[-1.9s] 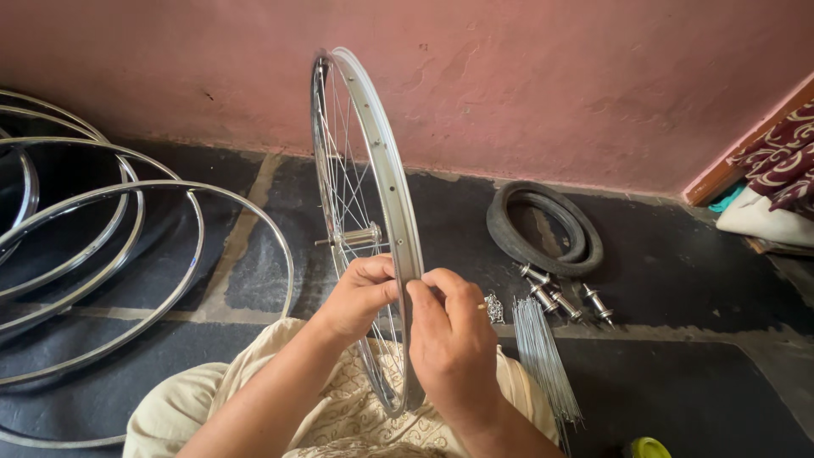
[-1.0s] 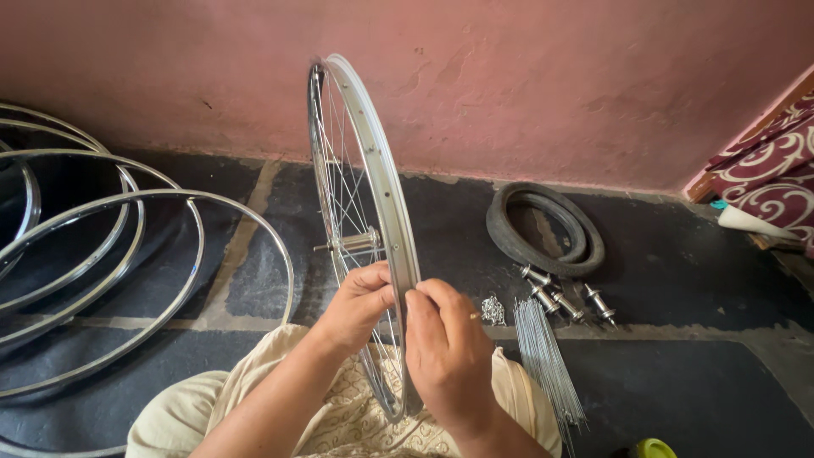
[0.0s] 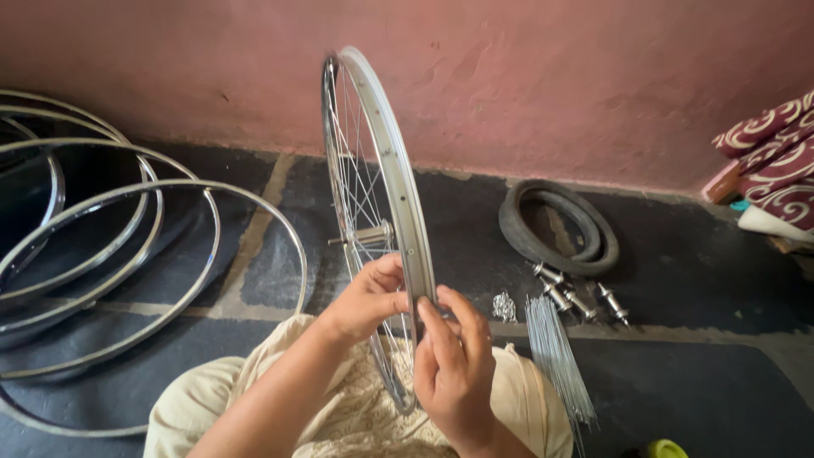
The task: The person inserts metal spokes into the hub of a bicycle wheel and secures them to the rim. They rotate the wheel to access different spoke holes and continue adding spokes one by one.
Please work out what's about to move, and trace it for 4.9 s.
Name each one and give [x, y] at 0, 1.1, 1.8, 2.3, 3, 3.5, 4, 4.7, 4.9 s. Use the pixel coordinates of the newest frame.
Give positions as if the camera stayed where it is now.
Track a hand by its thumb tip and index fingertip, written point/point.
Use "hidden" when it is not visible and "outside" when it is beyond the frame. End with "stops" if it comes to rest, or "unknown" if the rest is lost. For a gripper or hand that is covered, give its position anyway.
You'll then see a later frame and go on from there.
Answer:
spoked bicycle wheel: [374, 234] [373, 232] [373, 232] [356, 222] [346, 233] [354, 236] [369, 233] [366, 231] [356, 225]
metal spoke: hidden hidden hidden hidden hidden hidden hidden [591, 353] [595, 304]
left hand: [410, 298]/[421, 281] [416, 292]/[429, 304] [412, 290]/[421, 303] [370, 292]/[315, 226] [322, 303]/[290, 240] [296, 367]/[280, 286] [290, 357]/[278, 279] [289, 349]/[276, 269] [269, 326]/[262, 255]
right hand: [431, 330]/[427, 300] [405, 388]/[444, 344] [402, 384]/[432, 339] [325, 374]/[314, 350] [351, 376]/[329, 368] [547, 379]/[561, 369] [565, 391]/[566, 395] [579, 382]/[579, 383] [576, 348]/[583, 340]

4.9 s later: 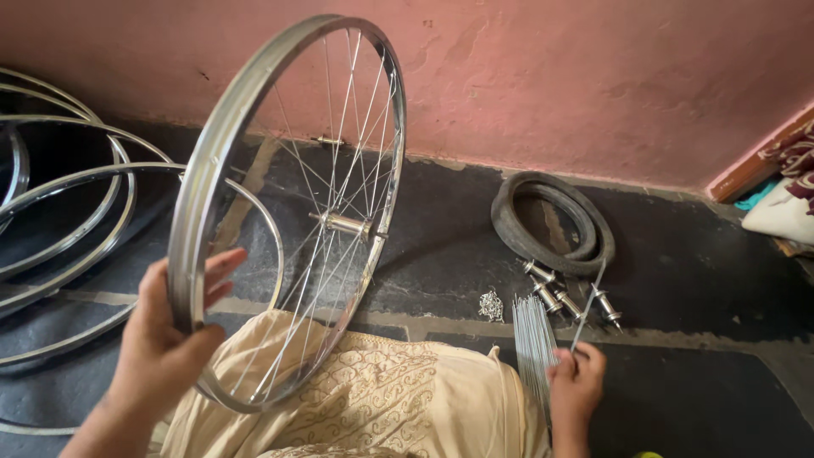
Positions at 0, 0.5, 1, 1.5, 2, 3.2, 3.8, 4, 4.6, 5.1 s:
spoked bicycle wheel: [318, 220] [293, 208] [298, 207] [303, 204] [311, 208] [327, 222] [323, 220] [321, 220] [320, 220] [310, 219]
metal spoke: [588, 309] [488, 255] [429, 253] [430, 252] [415, 251] [358, 231] [278, 189] [278, 174] [289, 171] [279, 179]
left hand: [214, 332]/[204, 252] [163, 300]/[141, 203] [159, 295]/[147, 199] [159, 297]/[154, 199] [178, 308]/[167, 211] [282, 205]/[286, 205] [214, 155]/[211, 160] [262, 128]/[228, 142] [294, 124]/[297, 127] [260, 132]/[271, 141]
right hand: [565, 355]/[573, 347] [494, 264]/[492, 257] [470, 265]/[448, 258] [468, 262]/[445, 257] [435, 256]/[426, 257] [351, 238]/[368, 221] [351, 240]/[366, 223] [347, 238]/[363, 220] [345, 239]/[365, 221] [337, 241]/[356, 222]

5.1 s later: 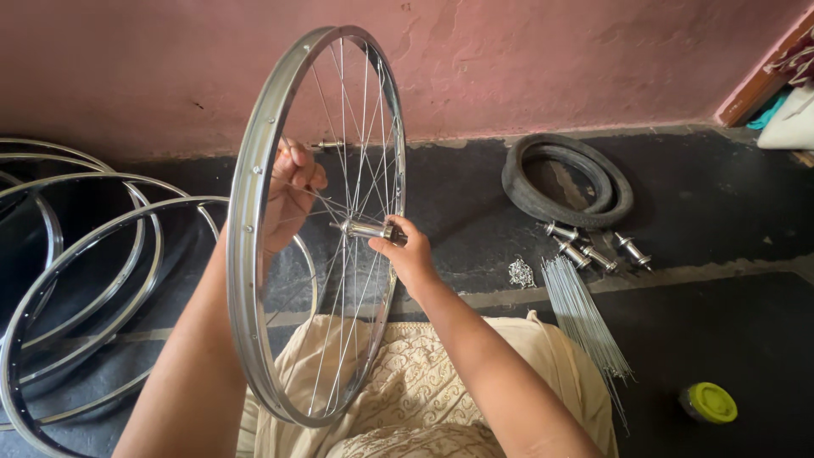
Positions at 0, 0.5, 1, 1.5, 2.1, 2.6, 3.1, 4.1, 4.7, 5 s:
spoked bicycle wheel: [341, 228] [342, 227] [361, 226] [363, 233] [356, 232] [367, 230] [367, 226] [351, 218] [350, 212] [365, 209]
left hand: [289, 154]/[299, 160] [272, 165]/[293, 163] [275, 327]/[292, 287] [319, 331]/[296, 276] [308, 348]/[293, 277] [328, 370]/[317, 329] [328, 364]/[327, 336] [262, 298]/[250, 279] [256, 299]/[249, 272] [290, 298]/[284, 272]
right hand: [371, 243]/[385, 221] [372, 242]/[386, 220] [394, 238]/[413, 211] [285, 344]/[288, 291] [351, 323]/[354, 318] [344, 317]/[345, 313] [342, 309]/[343, 301] [478, 302]/[478, 286] [464, 322]/[464, 314] [501, 287]/[501, 285]

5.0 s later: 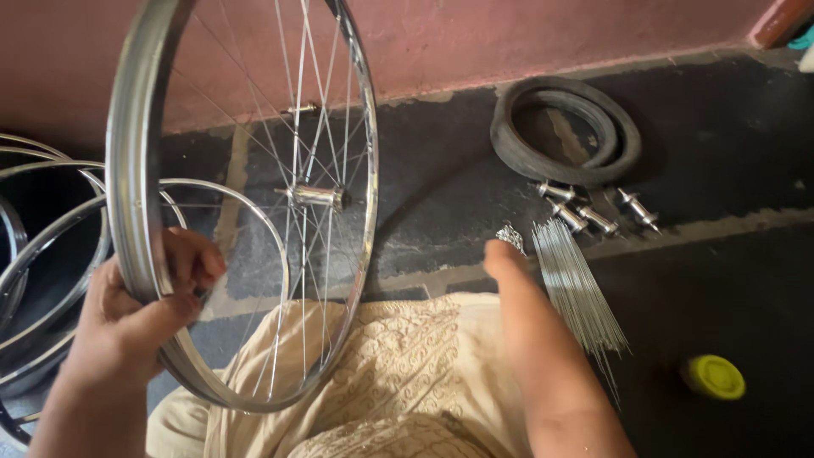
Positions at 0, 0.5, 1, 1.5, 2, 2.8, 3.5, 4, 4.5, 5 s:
spoked bicycle wheel: [280, 193] [269, 183] [283, 189] [307, 206] [319, 207] [313, 207] [312, 209] [312, 208] [305, 212] [302, 213]
small spoke nipple: hidden hidden hidden hidden hidden hidden [381, 289] [356, 276] [352, 289] hidden
left hand: [184, 309]/[178, 277] [181, 300]/[181, 265] [294, 283]/[291, 255] [350, 289]/[369, 252] [370, 278]/[378, 270] [374, 264]/[386, 259] [376, 263]/[386, 260] [379, 263]/[389, 256] [369, 265]/[373, 261] [370, 270]/[386, 244]
right hand: [491, 254]/[491, 252] [521, 246]/[522, 249] [469, 230]/[467, 229] [384, 374]/[383, 369] [384, 389]/[381, 384] [391, 405]/[387, 399] [398, 293]/[387, 280] [365, 292]/[351, 276] [361, 311]/[343, 295] [373, 303]/[352, 291]

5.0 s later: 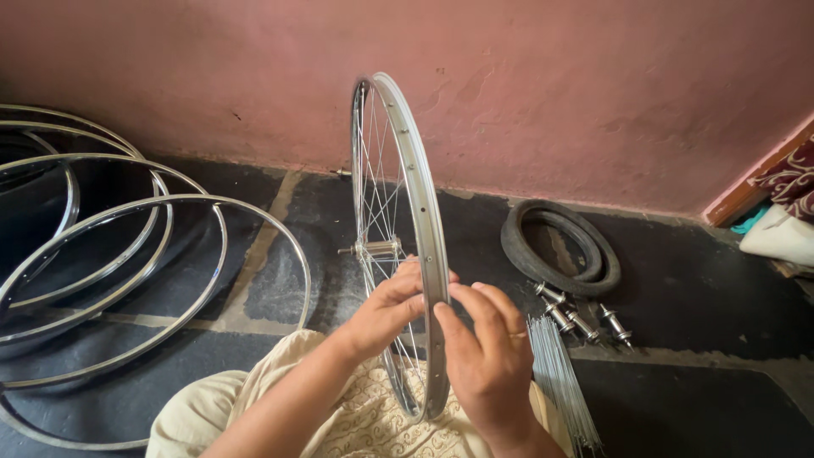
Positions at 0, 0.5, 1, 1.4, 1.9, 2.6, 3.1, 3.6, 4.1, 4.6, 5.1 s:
left hand: [430, 303]/[446, 286] [451, 355]/[432, 290] [455, 349]/[417, 284] [454, 366]/[423, 299] [454, 364]/[427, 299] [453, 370]/[427, 301] [449, 372]/[429, 308] [451, 373]/[427, 305] [447, 366]/[432, 313] stops
right hand: [448, 320]/[442, 304] [431, 331]/[429, 307] [420, 319]/[424, 301] [425, 344]/[425, 324] [421, 341]/[425, 325] [423, 352]/[420, 334] [424, 353]/[423, 335] [418, 347]/[424, 332] [413, 349]/[419, 334] [416, 349]/[422, 336] [421, 351]/[423, 338]

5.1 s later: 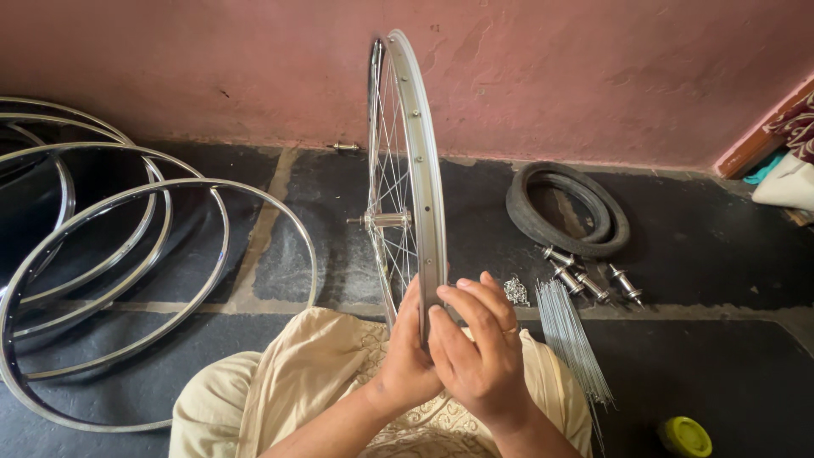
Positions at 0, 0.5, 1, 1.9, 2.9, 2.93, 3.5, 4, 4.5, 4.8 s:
spoked bicycle wheel: [399, 219] [402, 219] [377, 203] [367, 195] [374, 195] [372, 196] [379, 202] [385, 203] [384, 202] [372, 213]
left hand: [463, 340]/[443, 284] [461, 340]/[439, 285] [352, 300]/[320, 209] [329, 87]/[310, 54] [353, 73]/[342, 47] [351, 74]/[340, 48] [381, 104]/[375, 68] [372, 128]/[353, 113] [336, 252]/[310, 209] [336, 237]/[355, 190]
right hand: [435, 322]/[436, 308] [434, 323]/[436, 308] [444, 317]/[450, 292] [376, 284]/[370, 258] [384, 221]/[383, 206] [388, 211]/[388, 193] [389, 189]/[389, 188] [404, 189]/[407, 179] [387, 204]/[384, 201] [373, 223]/[369, 218]

